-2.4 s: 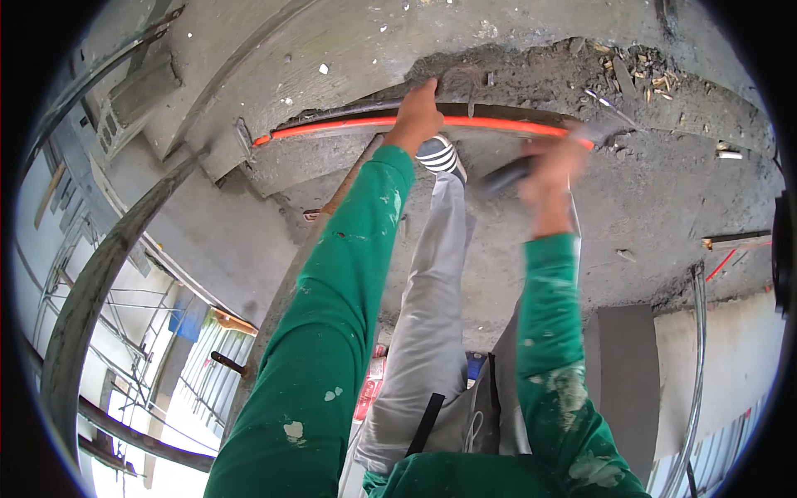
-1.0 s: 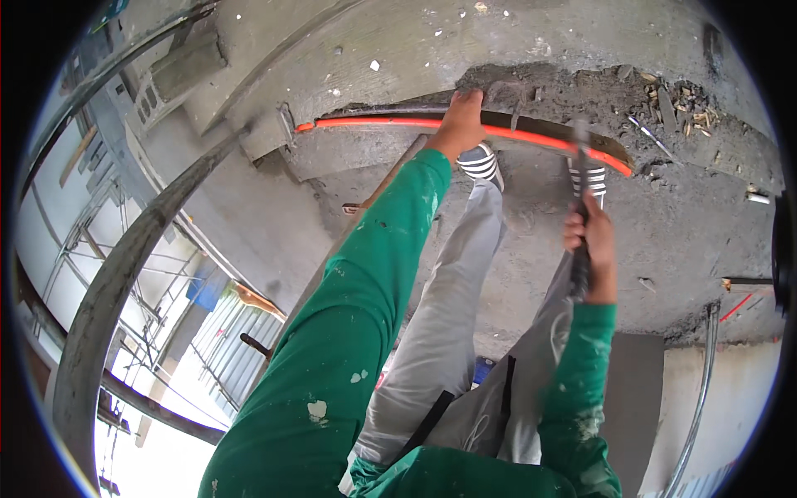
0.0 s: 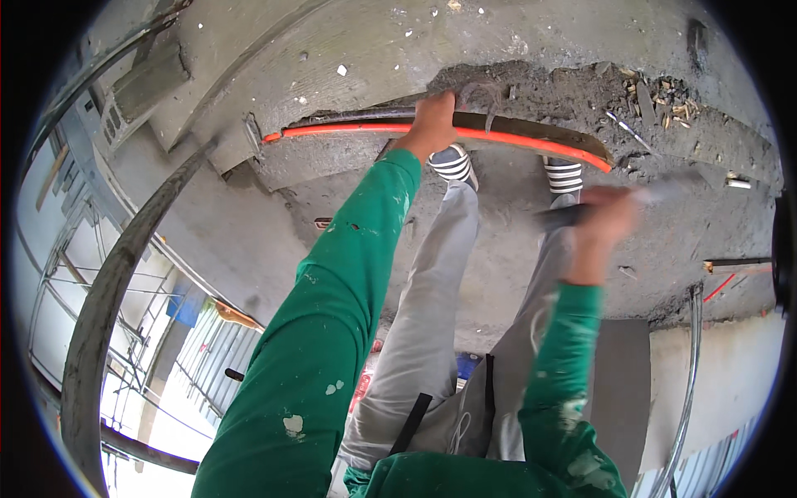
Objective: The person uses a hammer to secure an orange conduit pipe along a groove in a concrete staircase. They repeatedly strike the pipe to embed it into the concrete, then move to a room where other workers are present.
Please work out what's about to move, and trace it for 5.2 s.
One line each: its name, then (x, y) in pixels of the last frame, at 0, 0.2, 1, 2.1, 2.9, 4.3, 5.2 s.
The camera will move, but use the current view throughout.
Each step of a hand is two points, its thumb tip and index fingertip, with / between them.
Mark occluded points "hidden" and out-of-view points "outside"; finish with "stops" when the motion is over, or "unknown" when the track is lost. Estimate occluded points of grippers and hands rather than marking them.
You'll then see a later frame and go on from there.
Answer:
black-handled hammer: (623, 202) (533, 199) (678, 233) (615, 237) (722, 271) (495, 188) (629, 201)
right hand: (633, 194)/(611, 193) (536, 194)/(528, 211) (683, 220)/(669, 230) (623, 225)/(616, 243) (714, 255)/(700, 254) (532, 193)/(517, 206) (622, 194)/(619, 217)

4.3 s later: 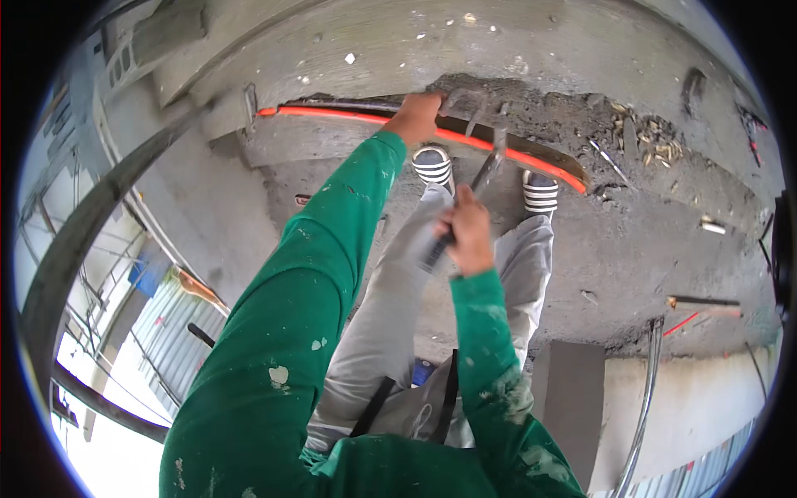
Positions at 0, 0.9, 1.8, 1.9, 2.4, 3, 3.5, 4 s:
black-handled hammer: (471, 197) (599, 224) (580, 208) (580, 208) (580, 208) hidden hidden hidden
bent grey rod: (402, 107) (399, 113) (410, 95) (412, 88) (406, 110) (419, 93) (406, 136) (407, 119)
left hand: (431, 123)/(439, 113) (440, 118)/(440, 110) (467, 101)/(461, 95) (470, 97)/(464, 90) (462, 131)/(458, 122) (470, 104)/(461, 96) (464, 150)/(447, 138) (465, 133)/(453, 124)
right hand: (507, 203)/(490, 214) (593, 215)/(587, 237) (464, 73)/(472, 68) (467, 58)/(476, 63) (467, 97)/(478, 95) (459, 73)/(468, 83) (451, 133)/(455, 137) (461, 119)/(460, 112)

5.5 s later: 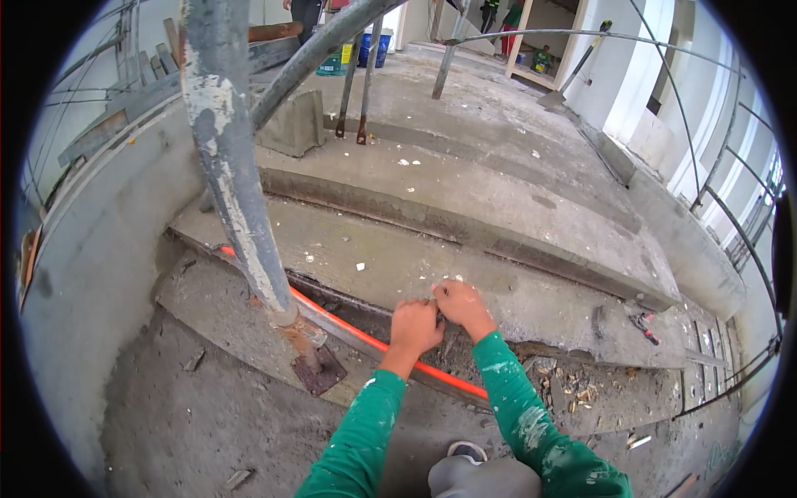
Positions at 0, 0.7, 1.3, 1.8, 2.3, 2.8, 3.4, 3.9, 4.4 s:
bent grey rod: (380, 310) (386, 316) (381, 338) (380, 342) (397, 324) (392, 321) (405, 328) (407, 331) (396, 331)
left hand: (440, 322)/(433, 314) (441, 337)/(433, 328) (433, 362)/(426, 354) (427, 365)/(425, 361) (438, 343)/(435, 339) (432, 339)/(427, 332) (397, 367)/(420, 358) (360, 362)/(398, 346) (358, 360)/(388, 348)
right hand: (438, 288)/(445, 295) (440, 307)/(449, 312) (435, 332)/(444, 338) (435, 339)/(443, 346) (456, 319)/(453, 322) (460, 319)/(454, 315) (459, 318)/(455, 318) (457, 320)/(454, 320) (448, 315)/(451, 321)

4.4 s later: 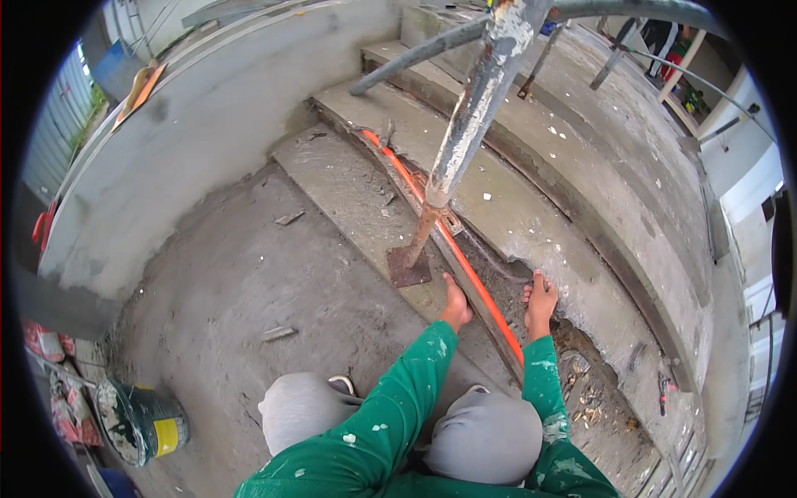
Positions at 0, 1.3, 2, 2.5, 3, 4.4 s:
bent grey rod: (496, 265) (496, 269) (493, 264) (470, 270) (470, 270) hidden
left hand: (448, 275)/(475, 279) (447, 279)/(471, 285) (436, 244)/(419, 241) (442, 228)/(435, 228) (444, 230)/(437, 234) (462, 247)/(460, 245)
right hand: (541, 275)/(540, 281) (540, 282)/(545, 289) (534, 279)/(531, 290) (447, 174)/(454, 148) (454, 142)/(459, 153) (469, 161)/(471, 174)

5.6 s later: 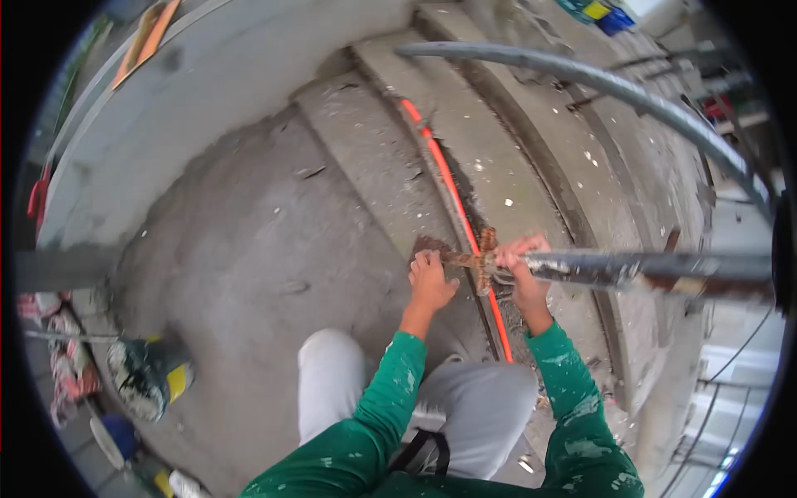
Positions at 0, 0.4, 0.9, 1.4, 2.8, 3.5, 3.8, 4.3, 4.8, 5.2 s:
left hand: (453, 274)/(441, 258) (310, 392)/(303, 389) (195, 333)/(192, 338) outside (674, 3)/(670, 5) (691, 28)/(686, 28) (705, 36)/(702, 38) (711, 60)/(705, 58) (721, 88)/(718, 89) (713, 78)/(710, 79)
right hand: (508, 251)/(515, 251) (444, 287)/(455, 285) (440, 162)/(449, 179) outside unknown

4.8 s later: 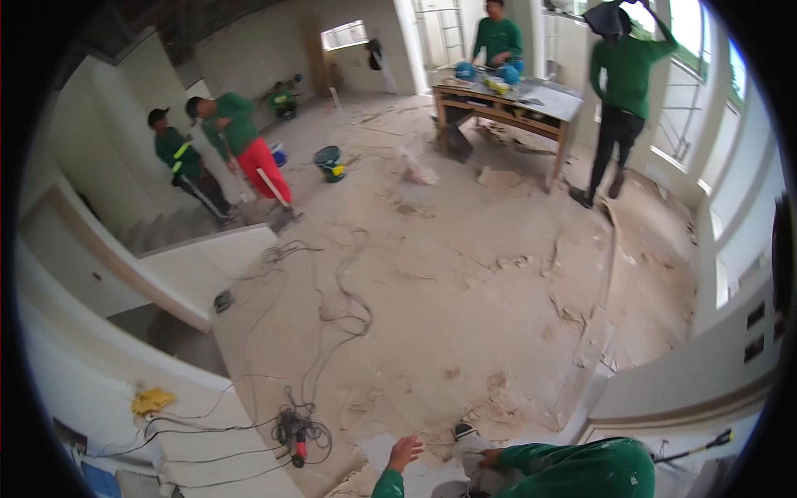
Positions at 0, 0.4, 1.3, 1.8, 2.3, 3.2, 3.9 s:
wide metal putty knife: hidden hidden hidden (531, 95) (531, 95) (535, 97) (552, 107)
left hand: (414, 442)/(416, 440) (395, 459)/(398, 460) (395, 317)/(396, 321) (421, 254)/(424, 256) (476, 170)/(475, 174) (472, 165)/(470, 170) (508, 106)/(506, 110)
right hand: (476, 466)/(477, 453) (483, 408)/(485, 407) (503, 310)/(498, 308) (510, 231)/(511, 238) (534, 224)/(535, 228) (520, 100)/(522, 105) (559, 112)/(560, 112)

